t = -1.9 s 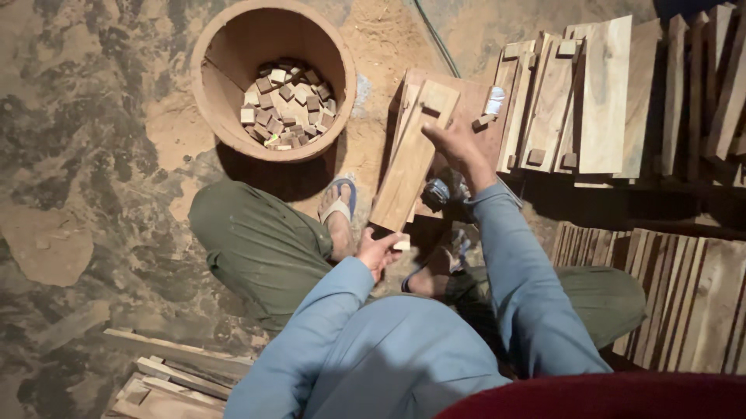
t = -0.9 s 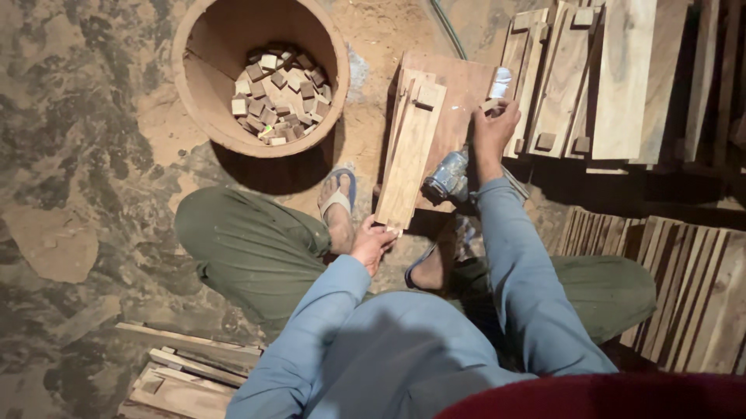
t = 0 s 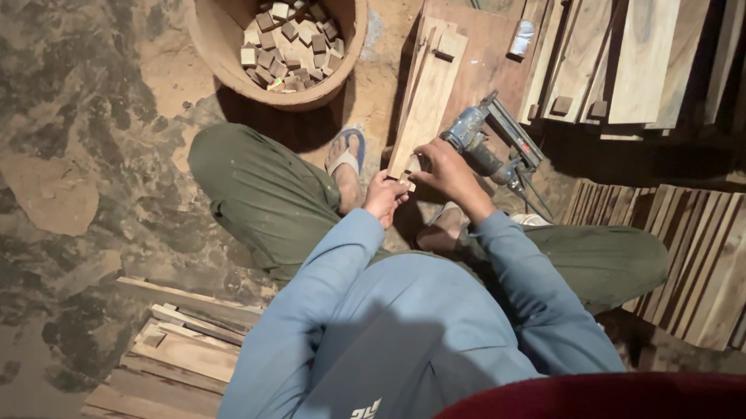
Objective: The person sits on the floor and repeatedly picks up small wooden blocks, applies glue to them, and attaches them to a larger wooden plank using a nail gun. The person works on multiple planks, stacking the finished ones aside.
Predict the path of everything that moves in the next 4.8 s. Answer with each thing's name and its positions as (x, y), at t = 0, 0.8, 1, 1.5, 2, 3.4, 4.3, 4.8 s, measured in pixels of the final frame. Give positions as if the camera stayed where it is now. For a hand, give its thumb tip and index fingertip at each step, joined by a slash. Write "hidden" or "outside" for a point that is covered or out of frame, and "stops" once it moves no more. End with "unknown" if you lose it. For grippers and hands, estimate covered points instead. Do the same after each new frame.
blue pneumatic nail gun: (487, 142) (487, 142) (487, 142) (487, 142) (487, 142) (487, 142) (475, 130) (456, 157)
left hand: (411, 181)/(402, 168) (408, 183)/(394, 165) (407, 182)/(394, 165) (406, 183)/(394, 166) (407, 172)/(393, 168) (410, 171)/(395, 168) (415, 166)/(396, 166) (418, 165)/(400, 166)
right hand: (413, 177)/(416, 151) (419, 167)/(413, 149) (412, 175)/(420, 156) (412, 173)/(417, 155) (410, 168)/(415, 155) (419, 175)/(419, 161) (472, 144)/(487, 98) (450, 173)/(460, 139)

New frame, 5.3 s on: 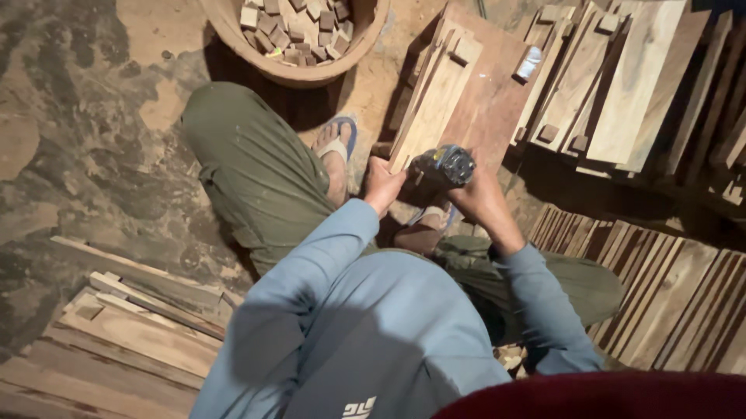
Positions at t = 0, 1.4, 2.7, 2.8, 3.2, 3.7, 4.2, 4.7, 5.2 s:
blue pneumatic nail gun: (450, 168) (490, 138) (486, 147) stops
wooden plank with dark grain streak: (423, 76) (423, 76) (423, 76) (423, 76) (423, 76) (445, 85) (438, 91) (435, 96) (434, 96)
small glued wooden block: (525, 71) (525, 71) (525, 71) (525, 71) (525, 71) (529, 63) (435, 138) (413, 154) (409, 159)
right hand: (445, 186)/(462, 155) (466, 162)/(481, 129) (571, 389)/(580, 400) (547, 403)/(555, 414) (631, 254)/(648, 258) (516, 46)/(555, 52) (436, 149)/(448, 118) (405, 153)/(419, 145) (405, 153)/(413, 145)

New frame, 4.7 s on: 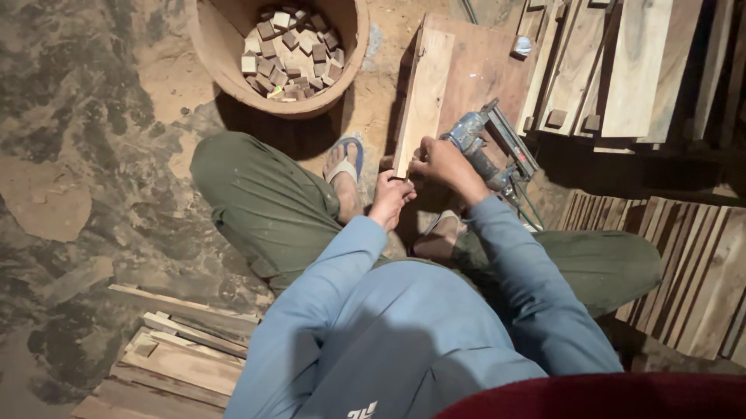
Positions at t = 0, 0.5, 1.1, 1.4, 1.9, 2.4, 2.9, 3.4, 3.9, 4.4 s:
blue pneumatic nail gun: (487, 144) (487, 144) (487, 144) (484, 138) (485, 154) (456, 161) (451, 169) (450, 169) (489, 127) (489, 128)
wooden plank with dark grain streak: (424, 102) (424, 103) (425, 101) (424, 100) (422, 99) (418, 98) (418, 98) (416, 98) (418, 99) (420, 65)
small glued wooden block: (417, 161) (414, 166) (413, 165) (416, 166) (419, 164) (418, 163) (419, 163) (419, 162) (416, 161) (393, 138)
small pale wooden spacer block: (409, 184) (415, 183) (412, 183) (414, 182) (417, 181) hidden hidden hidden (416, 178) (380, 154)
left hand: (415, 179)/(402, 165) (414, 178)/(399, 167) (411, 167)/(410, 173) (412, 166)/(406, 170) (414, 163)/(411, 171) (415, 165)/(408, 171) (416, 164)/(404, 170) (416, 162)/(407, 172) (414, 162)/(403, 164) (393, 147)/(372, 133)
right hand: (407, 161)/(421, 151) (408, 161)/(414, 152) (416, 157)/(419, 146) (461, 156)/(489, 125) (489, 174)/(487, 141) (459, 182)/(457, 155) (453, 189)/(451, 166) (447, 186)/(447, 165) (475, 144)/(482, 97) (409, 109)/(397, 89)

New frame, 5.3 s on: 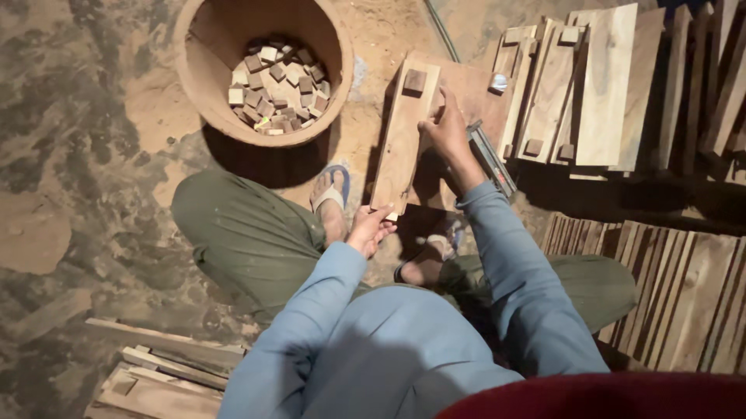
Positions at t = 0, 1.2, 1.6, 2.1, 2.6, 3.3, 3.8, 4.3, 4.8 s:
blue pneumatic nail gun: (485, 161) (485, 161) (485, 161) (485, 161) (485, 161) (485, 161) (464, 161) (446, 189) (437, 189)
small glued wooden block: (498, 84) (427, 171) (401, 196) (389, 198) (389, 198) (390, 195) (392, 196) (395, 193) (395, 192)
left hand: (395, 199)/(390, 204) (388, 212)/(373, 194) (391, 210)/(375, 190) (392, 209)/(378, 191) (391, 211)/(375, 192) (390, 197)/(379, 193) stops
right hand: (414, 117)/(438, 74) (423, 181)/(432, 157) (398, 204)/(398, 177) (377, 196)/(391, 191) (384, 197)/(392, 188) (386, 196)/(395, 185) (437, 177)/(463, 140) (440, 209)/(443, 181) (434, 210)/(433, 189)

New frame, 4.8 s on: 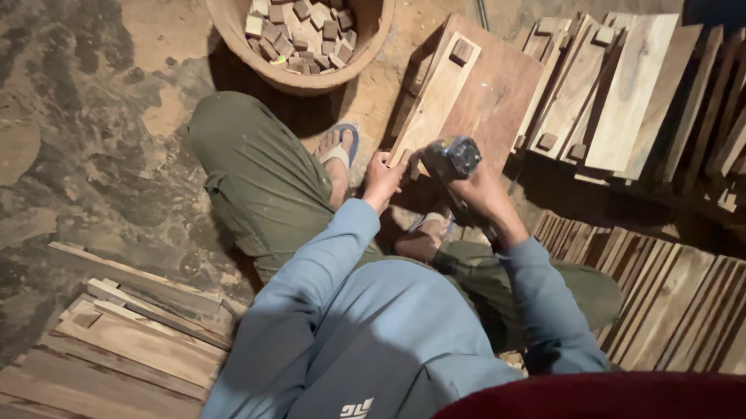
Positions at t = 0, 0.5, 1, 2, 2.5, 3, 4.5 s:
blue pneumatic nail gun: (452, 163) (448, 166) (443, 169) (491, 125) (485, 135) stops
wooden plank with dark grain streak: (435, 100) (434, 101) (435, 100) (431, 99) (497, 82) outside outside
small glued wooden block: (409, 158) (410, 158) (410, 157) (409, 151) (449, 173) (558, 400) hidden
small pale wooden spacer block: hidden hidden hidden (399, 169) (413, 184) (410, 184) (405, 195)
pair of plain wooden planks: hidden hidden hidden hidden hidden (644, 311) (633, 295)
left hand: (406, 161)/(397, 157) (409, 161)/(399, 159) (406, 158)/(398, 155) (402, 154)/(398, 151) (424, 180)/(428, 162) (419, 178)/(417, 180) (420, 190)/(414, 190)
right hand: (451, 181)/(454, 160) (446, 187)/(449, 160) (440, 192)/(443, 163) (473, 135)/(492, 107) (475, 154)/(476, 144) outside (569, 327)/(627, 347)

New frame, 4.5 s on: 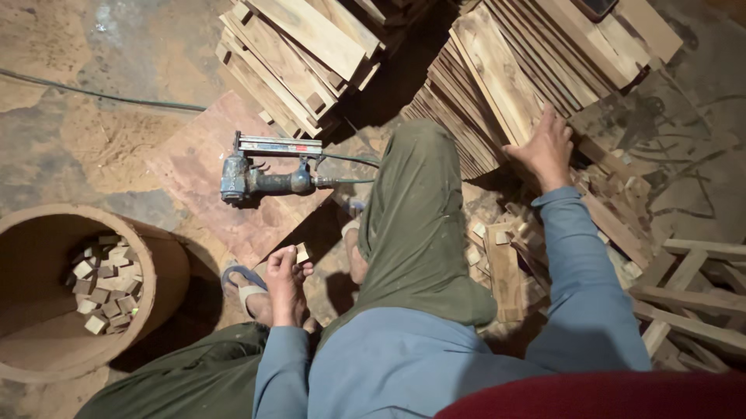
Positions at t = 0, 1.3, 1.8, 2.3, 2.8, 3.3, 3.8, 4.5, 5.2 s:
small pale wooden spacer block: (301, 254) (257, 258) hidden hidden hidden (253, 212) stops
pair of plain wooden planks: (499, 76) (258, 185) (242, 225) (227, 205) (229, 196) stops
left hand: (290, 248)/(292, 250) (225, 254)/(238, 247) (237, 237)/(213, 237) (200, 222)/(188, 221) (250, 210)/(238, 213) (69, 261)/(50, 268) (109, 286)/(75, 290) (102, 284)/(90, 291) (111, 290)/(106, 294)
right hand: (506, 151)/(551, 105) (313, 252)/(307, 218) (282, 285)/(282, 230) (279, 259)/(274, 222) (279, 218)/(276, 208) (335, 184)/(344, 184) (342, 230)/(335, 220) (343, 233)/(336, 220) (338, 238)/(332, 226)

